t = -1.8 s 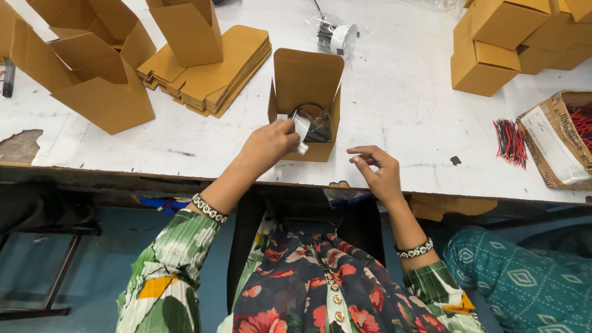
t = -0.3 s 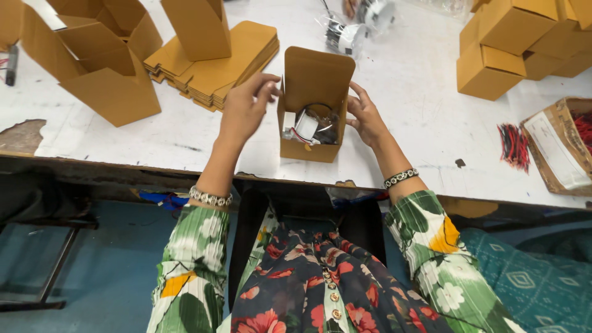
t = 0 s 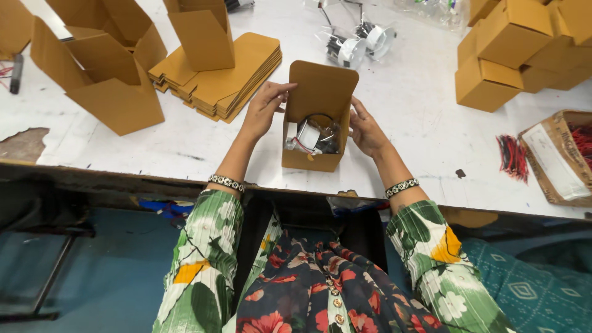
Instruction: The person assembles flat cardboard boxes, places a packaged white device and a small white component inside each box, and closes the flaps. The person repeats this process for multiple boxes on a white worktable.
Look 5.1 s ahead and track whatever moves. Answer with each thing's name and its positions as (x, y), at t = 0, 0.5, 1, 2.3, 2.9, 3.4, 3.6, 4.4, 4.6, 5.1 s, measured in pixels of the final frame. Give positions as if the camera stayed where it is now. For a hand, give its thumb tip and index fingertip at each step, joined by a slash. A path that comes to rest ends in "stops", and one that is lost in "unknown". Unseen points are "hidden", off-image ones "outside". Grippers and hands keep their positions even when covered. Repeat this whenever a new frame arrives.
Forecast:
brown cardboard box: (315, 125) (323, 132) (326, 143) (317, 160) (320, 163) (324, 164) (326, 160) (347, 123) (417, 102) (527, 56)
plastic-wrapped white and black downlight: (322, 135) (318, 154) hidden hidden hidden hidden hidden hidden hidden hidden
left hand: (282, 98)/(295, 88) (315, 114)/(305, 77) (322, 134)/(304, 113) (309, 178)/(307, 148) (300, 184)/(309, 174) (305, 199)/(310, 185) (303, 191)/(310, 181) (326, 146)/(309, 119) (336, 154)/(316, 124) (344, 156)/(325, 125)
right hand: (352, 115)/(346, 97) (324, 121)/(328, 109) (332, 139)/(334, 118) (328, 183)/(318, 144) (336, 182)/(334, 173) (333, 194)/(338, 184) (333, 192)/(338, 180) (345, 157)/(361, 133) (399, 129)/(432, 121) (508, 71)/(548, 63)

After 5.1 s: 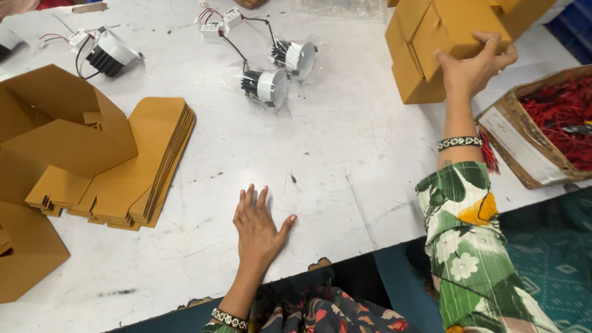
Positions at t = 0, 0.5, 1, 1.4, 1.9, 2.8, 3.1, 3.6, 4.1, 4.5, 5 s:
brown cardboard box: (458, 39) (449, 43) (439, 56) stops
brown cardboard box: (72, 125) (72, 125) (72, 125) (57, 121) (196, 168) (223, 205) (232, 205) (242, 211) (236, 195) (228, 199) (232, 204)
plastic-wrapped white and black downlight: (265, 87) (265, 87) (265, 87) (265, 87) (265, 87) (265, 87) (265, 87) (253, 70) (292, 111) (324, 154) (294, 168)
small white wired driver: (212, 31) (212, 31) (212, 31) (212, 31) (212, 31) (212, 31) (212, 31) (212, 31) (231, 45) (255, 89) (259, 103)
left hand: (295, 216)/(262, 187) (299, 216)/(266, 185) (235, 195)/(210, 182) (72, 150)/(18, 110) (145, 220)/(143, 216) (241, 267)/(168, 240) (249, 260)/(179, 246) (250, 256)/(175, 238) (250, 248)/(182, 229) (249, 260)/(180, 245) (249, 260)/(183, 243)
right hand: (443, 52)/(482, 35) (436, 84)/(484, 60) (291, 242)/(295, 222) (291, 238)/(294, 225) (292, 239)/(298, 219) (282, 248)/(273, 223) (269, 142)/(269, 117) (258, 90)/(260, 63) (280, 113)/(298, 106) (312, 139)/(332, 142) (320, 171)/(282, 153)

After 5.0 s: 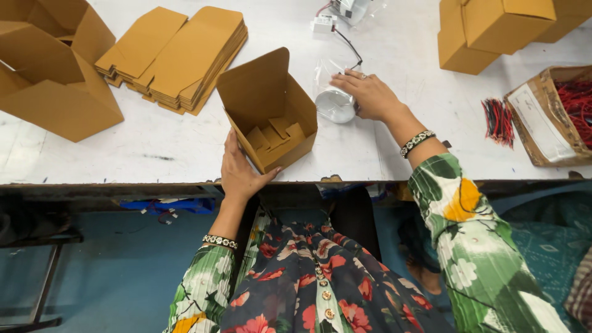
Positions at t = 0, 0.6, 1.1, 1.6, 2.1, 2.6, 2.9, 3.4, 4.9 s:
brown cardboard box: (271, 120) (274, 121) (284, 121) (281, 122) (283, 121) (283, 122) (282, 121) (285, 121) (281, 116)
plastic-wrapped white and black downlight: (337, 100) (331, 106) (377, 80) (270, 136) (273, 135) (277, 142) stops
small white wired driver: (323, 25) (345, 56) (348, 106) (353, 169) (352, 165) (352, 165) (352, 165) (354, 165) (269, 126)
right hand: (359, 109)/(331, 80) (336, 129)/(335, 95) (354, 115)/(370, 81) (295, 145)/(270, 113) (291, 145)/(274, 110) (295, 155)/(265, 119) (311, 118)/(300, 75) (357, 191)/(364, 149) (269, 152)/(257, 138)

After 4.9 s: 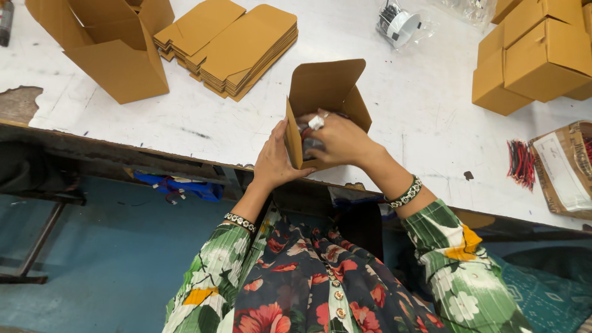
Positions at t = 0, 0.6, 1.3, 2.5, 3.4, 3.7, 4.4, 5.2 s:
brown cardboard box: (326, 118) (325, 120) (327, 118) (325, 122) (326, 121) (325, 121) (334, 118) (333, 131)
plastic-wrapped white and black downlight: (313, 143) (313, 143) (313, 143) (325, 137) (315, 139) (316, 138) (333, 132) (332, 144)
small white wired driver: (314, 124) (303, 141) (306, 141) (302, 140) (302, 140) (302, 140) (310, 129) (306, 138)
left hand: (313, 171)/(284, 119) (313, 172)/(284, 118) (314, 170)/(285, 118) (313, 173)/(284, 119) (314, 172)/(284, 120) (313, 172)/(285, 120) (302, 118)/(298, 101) (300, 115)/(305, 93)
right hand: (310, 148)/(303, 133) (326, 148)/(331, 127) (309, 137)/(309, 125) (336, 146)/(338, 126) (317, 161)/(318, 119) (312, 159)/(310, 119) (372, 118)/(355, 105) (367, 118)/(366, 89)

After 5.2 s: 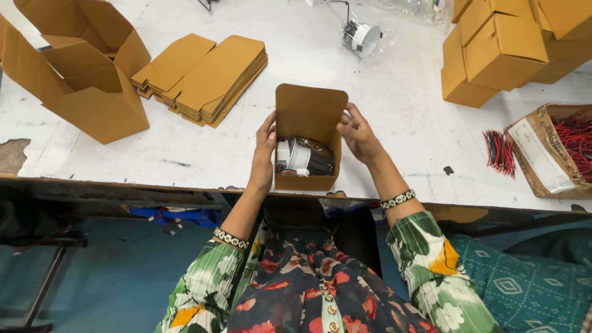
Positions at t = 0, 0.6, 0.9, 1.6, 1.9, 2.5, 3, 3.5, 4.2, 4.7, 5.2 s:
brown cardboard box: (308, 145) (313, 148) (314, 155) (315, 152) (314, 153) (312, 155) (314, 157) (314, 160) stops
plastic-wrapped white and black downlight: (308, 157) (323, 162) hidden hidden hidden hidden hidden hidden hidden hidden hidden
left hand: (273, 134)/(276, 112) (311, 157)/(307, 133) (311, 160)/(309, 141) (312, 172)/(310, 167) (310, 175)/(309, 163) (305, 186)/(311, 169) (309, 190)/(303, 183) (313, 205)/(311, 185) (317, 210)/(319, 178) (321, 202)/(328, 177) (313, 199)/(323, 177)
right hand: (339, 128)/(335, 101) (341, 105)/(325, 114) (319, 137)/(325, 124) (327, 133)/(323, 131) (315, 153)/(323, 129) (316, 154)/(324, 132) (317, 156)/(322, 135) (318, 157)/(322, 136) (321, 156)/(328, 128) (322, 154)/(325, 131) (362, 137)/(332, 139)

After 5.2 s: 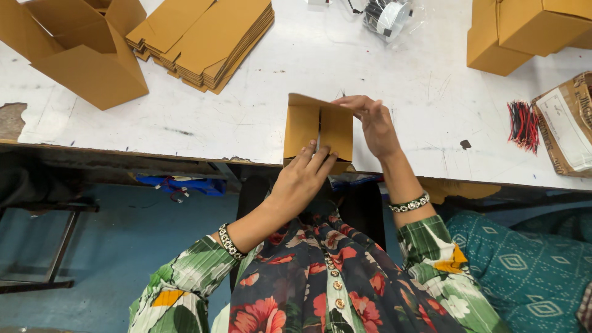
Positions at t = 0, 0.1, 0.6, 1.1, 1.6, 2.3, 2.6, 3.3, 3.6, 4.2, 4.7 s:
brown cardboard box: (319, 132) (318, 139) (316, 143) (311, 147) (312, 147) (311, 140) (312, 141) (319, 144) (321, 149) (322, 150) (314, 144)
left hand: (319, 172)/(331, 149) (320, 179)/(328, 154) (306, 184)/(317, 169) (288, 190)/(292, 175) (303, 167)/(309, 144) (296, 172)/(306, 153) (295, 172)/(306, 154) (280, 143)/(287, 120) (340, 118)/(330, 83) (341, 139)/(334, 117) (242, 105)/(253, 102)
right hand: (376, 105)/(342, 107) (364, 122)/(343, 119) (308, 164)/(296, 128) (310, 184)/(296, 128) (313, 177)/(301, 123) (304, 179)/(300, 127) (304, 185)/(296, 126) (293, 178)/(294, 114) (291, 176)/(291, 123) (292, 176)/(296, 122) (332, 186)/(326, 125)

